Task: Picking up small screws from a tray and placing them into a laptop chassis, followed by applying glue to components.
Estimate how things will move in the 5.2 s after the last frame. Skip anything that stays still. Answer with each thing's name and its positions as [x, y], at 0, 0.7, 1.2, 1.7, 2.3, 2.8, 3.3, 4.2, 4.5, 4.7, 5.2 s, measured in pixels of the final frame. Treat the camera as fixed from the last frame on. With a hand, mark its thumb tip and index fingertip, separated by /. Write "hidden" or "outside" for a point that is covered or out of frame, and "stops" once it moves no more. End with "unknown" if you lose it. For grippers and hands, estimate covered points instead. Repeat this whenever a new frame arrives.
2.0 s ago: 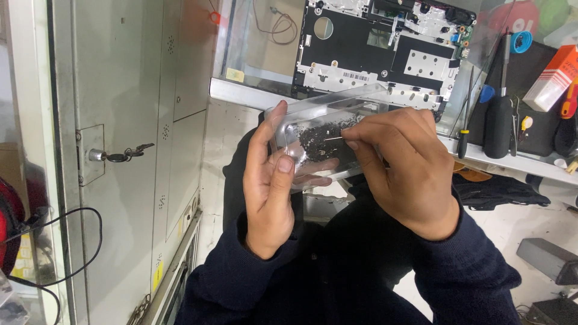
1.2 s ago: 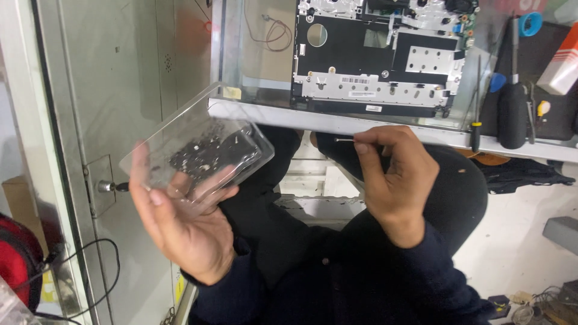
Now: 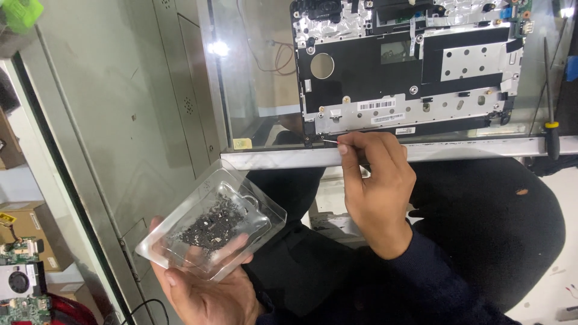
clear plastic tray of small screws: [213, 223] [211, 225] [227, 222] [274, 216] [278, 215] [239, 216] [238, 217] [239, 219] [250, 213] [265, 214] [278, 215]
thin metal pick tool with red grip: [336, 142] [336, 144] [332, 157] [299, 221] [305, 219] [345, 154] [335, 146] [335, 143] [320, 179] [309, 208] [290, 216]
left hand: [165, 269]/[153, 228] [165, 270]/[153, 227] [176, 274]/[157, 230] [228, 259]/[221, 202] [236, 256]/[225, 200] [195, 257]/[182, 212] [192, 260]/[178, 214] [193, 260]/[179, 214] [203, 259]/[188, 214] [218, 255]/[209, 203] [240, 249]/[234, 196]
right hand: [346, 144]/[342, 143] [346, 146]/[342, 145] [343, 159]/[340, 160] [317, 215]/[308, 226] [315, 212]/[313, 219] [357, 156]/[352, 159] [346, 148]/[342, 144] [346, 145]/[344, 142] [343, 172]/[340, 174] [319, 206]/[322, 208] [305, 209]/[298, 216]

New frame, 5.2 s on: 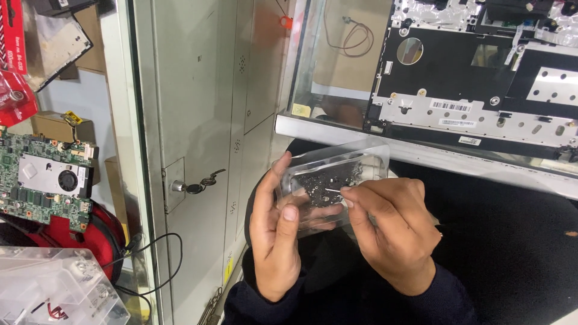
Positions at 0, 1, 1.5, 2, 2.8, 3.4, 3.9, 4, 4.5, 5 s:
clear plastic tray of small screws: [329, 186] [297, 179] [295, 180] [294, 180] [317, 184] [338, 192] [344, 194] [343, 193] [309, 183] [301, 182]
thin metal pick tool with red grip: [339, 191] [396, 140] [397, 133] [399, 134] [361, 189] [355, 185] [345, 191] [347, 191] [402, 159] [400, 135]
left hand: [291, 206]/[285, 157] [254, 197]/[244, 156] [252, 201]/[241, 157] [251, 201]/[241, 157] [276, 202]/[271, 157] [301, 206]/[294, 158] [307, 206]/[300, 157] [307, 205]/[300, 158] [271, 199]/[266, 156] [261, 198]/[252, 156]
right hand: [355, 188]/[348, 193] [405, 144]/[405, 143] [408, 138]/[405, 135] [411, 137]/[407, 134] [377, 187]/[374, 195] [364, 184]/[375, 191] [352, 191]/[365, 195] [354, 191]/[369, 193] [410, 162]/[433, 160] [406, 139]/[418, 139]

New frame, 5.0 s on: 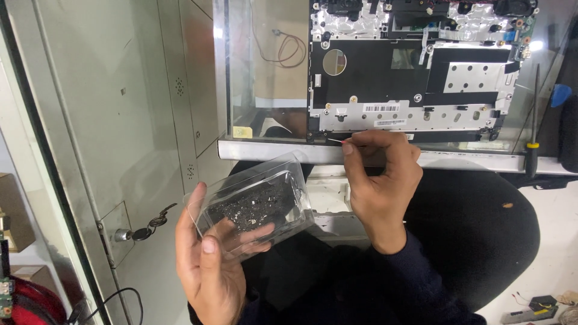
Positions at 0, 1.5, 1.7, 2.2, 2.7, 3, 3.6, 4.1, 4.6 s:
clear plastic tray of small screws: [252, 207] [255, 206] [260, 203] [273, 208] [285, 209] [275, 205] [252, 203] stops
thin metal pick tool with red grip: [340, 142] [341, 142] [351, 150] [304, 206] [293, 214] [313, 205] [341, 146] stops
left hand: [208, 237]/[197, 188] [212, 236]/[196, 189] [215, 234]/[199, 187] [232, 234]/[221, 184] [248, 233]/[237, 181] [238, 231]/[227, 183] [207, 234]/[195, 188] stops
right hand: [347, 145]/[357, 144] [350, 145]/[358, 141] [359, 152]/[371, 145] [312, 205]/[326, 206] [298, 214]/[309, 210] [319, 205]/[335, 199] [347, 148]/[361, 141] stops

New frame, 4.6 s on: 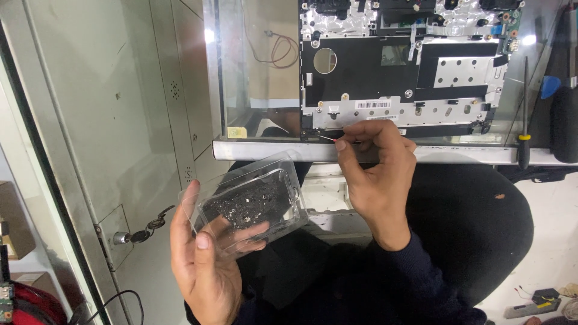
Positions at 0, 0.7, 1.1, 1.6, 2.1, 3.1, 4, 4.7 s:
clear plastic tray of small screws: [246, 204] [267, 204] [280, 205] [283, 204] [271, 201] [253, 204] [255, 205] [268, 204]
thin metal pick tool with red grip: [332, 140] [297, 204] [296, 199] [295, 199] [315, 189] [331, 140] [333, 141] [300, 203]
left hand: [202, 234]/[189, 187] [229, 229]/[217, 182] [243, 227]/[231, 178] [248, 226]/[235, 178] [234, 227]/[219, 182] [209, 232]/[195, 188] [212, 233]/[197, 186] [227, 230]/[217, 181]
right hand: [340, 144]/[350, 136] [305, 203]/[317, 201] [302, 200]/[313, 197] [301, 200]/[314, 193] [320, 189]/[335, 182] [336, 144]/[352, 137] [340, 144]/[353, 137] [307, 202]/[318, 199]

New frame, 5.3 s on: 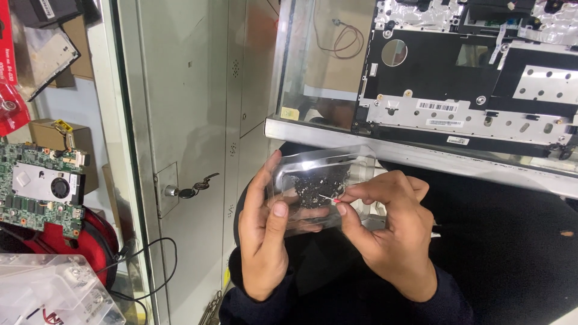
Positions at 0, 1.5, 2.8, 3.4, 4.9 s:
clear plastic tray of small screws: [321, 188] [306, 186] [313, 186] [314, 187] [300, 184]
thin metal pick tool with red grip: [332, 199] [387, 137] [337, 192] [328, 198] [387, 137]
left hand: [282, 200]/[276, 155] [265, 201]/[260, 164] [275, 198]/[269, 156] [276, 200]/[272, 156] [261, 202]/[255, 164]
right hand: [337, 202]/[353, 194] [393, 144]/[411, 133] [346, 192]/[356, 184] [333, 202]/[347, 190] [396, 143]/[416, 129]

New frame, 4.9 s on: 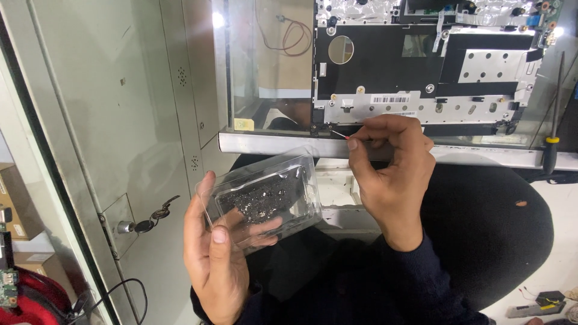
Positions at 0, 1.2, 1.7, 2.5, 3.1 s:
clear plastic tray of small screws: [262, 200] [270, 201] [274, 200] [259, 197] [260, 199]
thin metal pick tool with red grip: [344, 136] [300, 203] [295, 206] [342, 138] [346, 139]
left hand: [220, 229]/[210, 185] [228, 226]/[218, 177] [232, 225]/[222, 175] [216, 226]/[204, 180] [218, 228]/[206, 182]
right hand: [353, 141]/[370, 124] [309, 203]/[322, 195] [302, 207]/[318, 196] [350, 146]/[369, 129] [355, 143]/[376, 127]

